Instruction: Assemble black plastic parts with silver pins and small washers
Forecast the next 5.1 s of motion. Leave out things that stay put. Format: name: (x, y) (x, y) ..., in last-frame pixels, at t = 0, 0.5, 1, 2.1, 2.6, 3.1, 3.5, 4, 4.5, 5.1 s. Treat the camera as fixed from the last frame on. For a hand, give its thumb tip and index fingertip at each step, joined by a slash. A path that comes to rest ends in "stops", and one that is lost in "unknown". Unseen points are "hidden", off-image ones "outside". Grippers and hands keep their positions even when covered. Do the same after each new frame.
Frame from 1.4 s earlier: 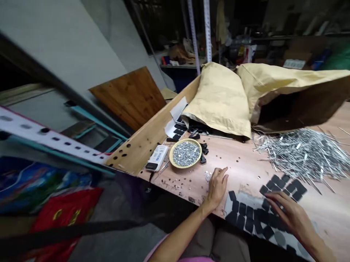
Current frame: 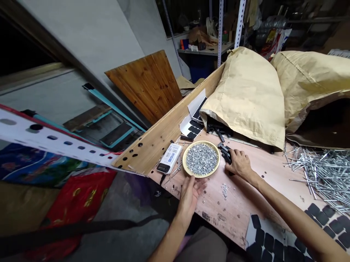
bunch of black plastic parts: (225, 154) (252, 173) (249, 172) (230, 178) (239, 184) (241, 187) (261, 195) (260, 187) (276, 202) (279, 187)
black plastic part: hidden hidden (262, 168) (262, 168) (262, 168) (273, 166) hidden hidden hidden hidden
silver pin: hidden hidden hidden hidden hidden hidden (301, 187) (308, 195) (298, 212) hidden
left hand: (200, 175)/(197, 174) (242, 177)/(247, 174) (244, 172)/(244, 167) (245, 181)/(240, 176) (253, 185)/(250, 181) (255, 187)/(251, 185) (275, 203)/(268, 197) (268, 197)/(261, 187) (278, 212)/(274, 204) (289, 198)/(281, 186)
right hand: (227, 164)/(228, 152) (256, 172)/(254, 164) (264, 182)/(253, 178) (246, 177)/(241, 168) (257, 190)/(256, 192) (267, 167)/(264, 159) (297, 194)/(288, 185) (309, 198)/(296, 189) (305, 215)/(299, 219) (289, 168)/(284, 171)

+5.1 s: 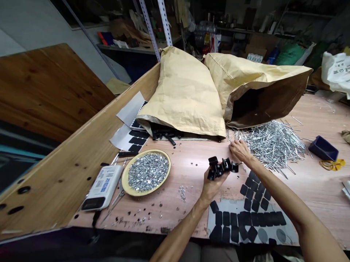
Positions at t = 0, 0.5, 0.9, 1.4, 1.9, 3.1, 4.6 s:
bunch of black plastic parts: (221, 167) (220, 167) (225, 170) (220, 169) (218, 168) (222, 175) (218, 168)
silver pin: (230, 143) (233, 156) (237, 162) hidden hidden hidden hidden
silver pin: hidden hidden hidden (240, 143) (233, 140) hidden hidden
left hand: (230, 172)/(223, 165) (226, 174)/(223, 167) (230, 177)/(226, 170) (227, 175)/(222, 169) (219, 173)/(217, 168) (224, 177)/(222, 171) (223, 175)/(220, 170)
right hand: (233, 147)/(231, 151) (239, 149)/(242, 144) (245, 159)/(248, 158) (238, 146)/(234, 144) (235, 142)/(232, 142) (231, 141)/(232, 144) (238, 139)/(236, 142)

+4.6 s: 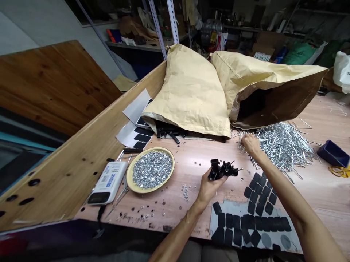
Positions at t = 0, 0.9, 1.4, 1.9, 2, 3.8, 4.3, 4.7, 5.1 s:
bunch of black plastic parts: (223, 170) (226, 162) (230, 163) (226, 160) (225, 158) (230, 155) (211, 159) stops
black plastic part with silver pin: hidden hidden hidden hidden hidden hidden hidden (198, 166) (215, 193)
silver pin: (242, 138) (258, 133) (239, 160) hidden hidden hidden hidden hidden hidden
left hand: (227, 177)/(224, 172) (229, 172)/(227, 167) (230, 172)/(229, 165) (236, 170)/(233, 163) (238, 168)/(234, 162) (229, 153)/(229, 153) (216, 150)/(214, 156) (203, 152)/(206, 156) (234, 231)/(234, 210)
right hand: (244, 141)/(241, 143) (255, 138)/(253, 138) (238, 163)/(241, 163) (244, 157)/(242, 145) (244, 161)/(241, 152) (225, 159)/(222, 155) (208, 158)/(210, 153) (209, 173)/(206, 169) (233, 208)/(228, 204)

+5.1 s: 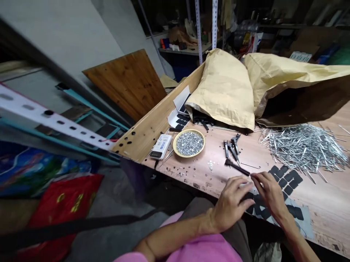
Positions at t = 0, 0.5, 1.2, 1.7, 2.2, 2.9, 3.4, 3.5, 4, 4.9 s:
black plastic part with silver pin: (236, 167) (190, 174) (179, 169) (184, 177) (197, 181) (201, 186) (209, 182) (214, 184) (226, 186) (232, 189)
pinch of small silver washers: hidden hidden (185, 139) (209, 141) (212, 163) (216, 166) stops
left hand: (251, 191)/(252, 178) (193, 161)/(196, 168) (177, 151)/(180, 156) (185, 158)/(187, 163) (203, 165)/(204, 168) (210, 171)/(209, 171) (219, 177)/(219, 176) (222, 178)/(222, 178) (235, 183)/(233, 178) (239, 191)/(240, 187)
right hand: (250, 179)/(246, 178) (204, 146)/(203, 143) (181, 142)/(184, 141) (206, 140)/(207, 144) (212, 161)/(212, 162) (232, 165)/(230, 165) (235, 180)/(233, 179) (236, 182)/(233, 182) (236, 176)/(239, 176) (241, 186)/(238, 185)

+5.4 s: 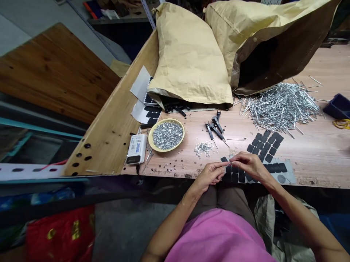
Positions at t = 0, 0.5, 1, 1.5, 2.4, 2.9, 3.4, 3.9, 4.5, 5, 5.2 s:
black plastic part with silver pin: (224, 166) (225, 167) (227, 166) (233, 170) (238, 170) (238, 171) (239, 169) (243, 170) (245, 170) (244, 167) (243, 168)
left hand: (229, 167)/(231, 163) (228, 167)/(232, 163) (231, 166)/(234, 165) (234, 167)/(237, 169) (239, 168)/(242, 170) (239, 169)/(241, 170) (238, 167)/(242, 165) (241, 168)/(245, 167) (242, 169)/(245, 166) (238, 166)/(243, 163) (237, 166)/(241, 163)
right hand: (231, 162)/(229, 163) (232, 163)/(229, 164) (234, 162)/(231, 165) (240, 167)/(234, 167) (245, 166)/(238, 165) (244, 168)/(238, 167) (246, 166)/(239, 165) (246, 168)/(243, 168) (246, 165)/(251, 173) (247, 162)/(243, 163) (245, 164)/(241, 165)

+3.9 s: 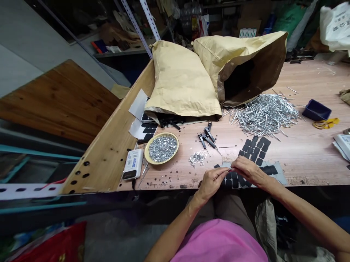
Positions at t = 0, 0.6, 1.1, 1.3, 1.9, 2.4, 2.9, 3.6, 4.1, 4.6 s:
bunch of black plastic parts: (207, 138) (207, 138) (207, 138) (207, 138) (207, 138) (207, 138) (207, 138) (206, 135) (197, 142) (197, 142)
black plastic part with silver pin: (226, 171) (227, 171) (226, 168) (226, 169) (226, 169) (225, 167) (212, 143) (209, 128) stops
black plastic part with silver pin: hidden hidden hidden hidden hidden hidden hidden hidden (208, 136) (225, 151)
left hand: (228, 171)/(233, 170) (229, 172)/(233, 169) (226, 170)/(231, 166) (226, 170)/(230, 166) (227, 171)/(230, 168) (228, 158)/(231, 158) (218, 148)/(223, 144) (211, 142)/(211, 146) (221, 140)/(224, 143) (229, 149)/(231, 150)
right hand: (232, 170)/(231, 171) (232, 168)/(239, 175) (232, 165)/(230, 166) (231, 166)/(229, 168) (231, 166)/(232, 171) (235, 162)/(233, 165) (250, 155)/(250, 159) (265, 141)/(265, 145) (261, 150)/(260, 155) (256, 155)/(257, 160)

